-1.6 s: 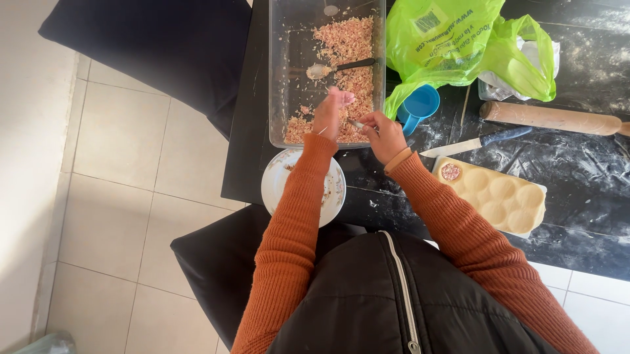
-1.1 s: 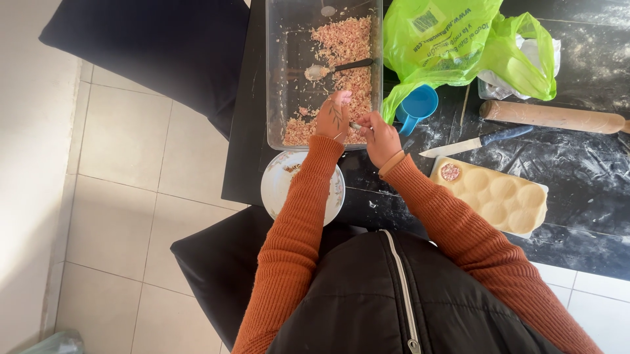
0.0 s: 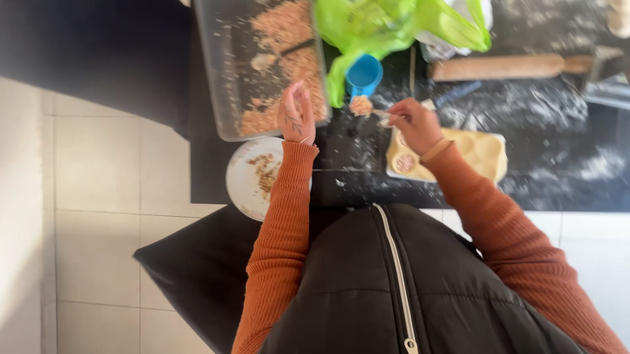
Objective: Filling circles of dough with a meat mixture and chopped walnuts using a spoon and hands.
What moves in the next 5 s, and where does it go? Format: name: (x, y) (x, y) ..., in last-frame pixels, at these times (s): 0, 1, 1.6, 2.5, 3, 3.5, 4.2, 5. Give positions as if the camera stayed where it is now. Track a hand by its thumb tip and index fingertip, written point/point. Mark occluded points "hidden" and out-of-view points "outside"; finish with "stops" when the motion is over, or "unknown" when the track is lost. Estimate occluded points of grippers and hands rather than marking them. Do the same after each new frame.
small metal spoon: (377, 112) (438, 176) (442, 175) (440, 176) (447, 180) (451, 176) (455, 178) (469, 178)
ravioli mold covered with dough: (448, 156) (448, 156) (448, 156) (448, 156) (448, 156) (457, 147) (453, 145) (445, 144)
spoonful of meat filling: (360, 105) (449, 161) (458, 159) (458, 157) (463, 158) (468, 160) (470, 164) (457, 163)
left hand: (305, 91)/(300, 83) (426, 158)/(434, 139) (433, 182)/(445, 143) (414, 185)/(437, 163) (412, 180)/(435, 162) (415, 180)/(436, 162) (419, 178)/(439, 166) (418, 184)/(437, 164)
right hand: (393, 118)/(393, 112) (447, 185)/(450, 181) (450, 184)/(452, 179) (449, 184)/(452, 181) (448, 188)/(451, 183) (453, 185)/(456, 182) (459, 186)/(463, 183) (477, 188)/(481, 186)

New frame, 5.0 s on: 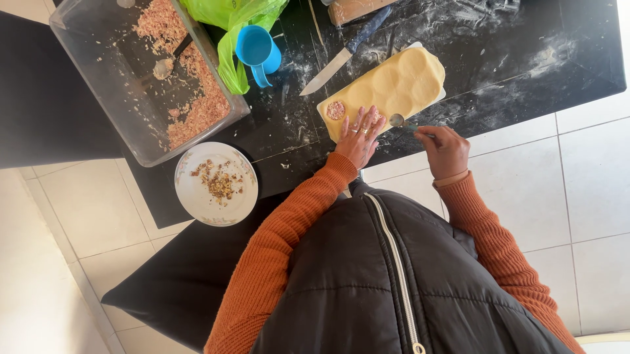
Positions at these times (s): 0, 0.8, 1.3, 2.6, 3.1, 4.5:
small metal spoon: (408, 126) (312, 105) hidden hidden hidden hidden
ravioli mold covered with dough: (382, 94) (385, 104) (385, 104) (407, 92) (375, 103) (336, 121)
spoonful of meat filling: (380, 119) hidden hidden (327, 141) stops
left hand: (375, 143)/(384, 117) (299, 129)/(299, 123) (230, 187)/(226, 182) (247, 194)/(242, 191) (250, 192)/(243, 189) (226, 193)/(226, 189)
right hand: (419, 134)/(422, 130) (346, 103)/(342, 97) (244, 110)/(245, 108) (479, 63)/(479, 59) (436, 93)/(444, 87) (347, 121)/(351, 102)

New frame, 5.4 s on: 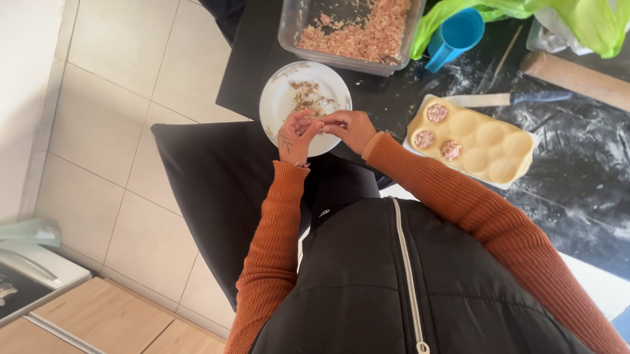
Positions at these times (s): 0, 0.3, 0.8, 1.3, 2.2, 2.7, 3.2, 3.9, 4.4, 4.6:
pinch of chopped walnuts: (317, 118) (325, 119) (342, 125) (341, 125) (341, 124) (353, 126) (363, 123) (359, 126) stops
left hand: (319, 123)/(312, 112) (300, 119)/(304, 113) (297, 107)/(295, 105) (341, 129)/(341, 123) (339, 127)/(338, 125) (350, 125)/(351, 124) (360, 124)/(358, 123) (293, 107)/(292, 106) stops
right hand: (325, 129)/(320, 121) (328, 124)/(326, 120) (344, 127)/(345, 124) (346, 128)/(343, 125) (346, 125)/(342, 121) (357, 125)/(353, 121) (367, 126)/(369, 121) (360, 128)/(366, 126) stops

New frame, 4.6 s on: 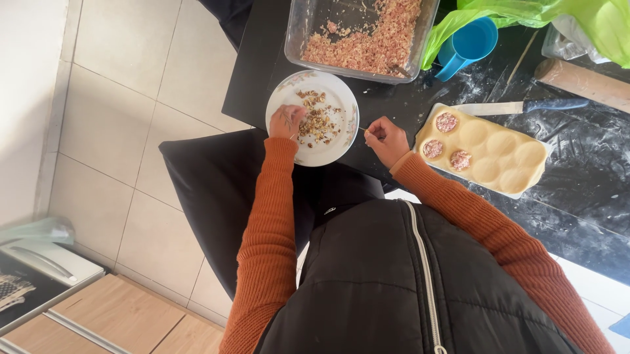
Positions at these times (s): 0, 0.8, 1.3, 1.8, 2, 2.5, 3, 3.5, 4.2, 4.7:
pinch of chopped walnuts: (365, 131) (358, 131) (348, 127) (351, 126) (353, 125) (368, 128) (466, 159) stops
left hand: (305, 112)/(301, 112) (313, 105)/(312, 103) (300, 98)/(299, 92) (307, 95)/(301, 97) (299, 98)/(295, 96) (324, 109)/(323, 107) (456, 161)/(458, 159) (464, 161)/(466, 157) (443, 160)/(462, 152) (450, 182)/(478, 131)
right hand: (366, 134)/(372, 132) (358, 134)/(364, 131) (348, 129)/(355, 128) (351, 127)/(359, 125) (353, 127)/(361, 125) (374, 131)/(373, 124) (469, 169)/(474, 169) (469, 166)/(475, 165) (436, 182)/(459, 162) (453, 184)/(460, 162)

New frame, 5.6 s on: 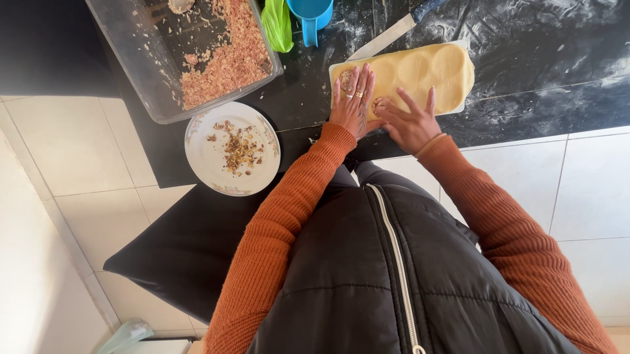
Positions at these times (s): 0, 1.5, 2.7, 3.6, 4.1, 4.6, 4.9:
left hand: (385, 126)/(370, 72) (383, 107)/(375, 69) (382, 123)/(369, 73) stops
right hand: (386, 127)/(379, 110) (399, 129)/(391, 114) (377, 123)/(375, 104) (388, 126)/(396, 101) (374, 135)/(381, 106) (376, 135)/(378, 112) (383, 128)/(383, 113)

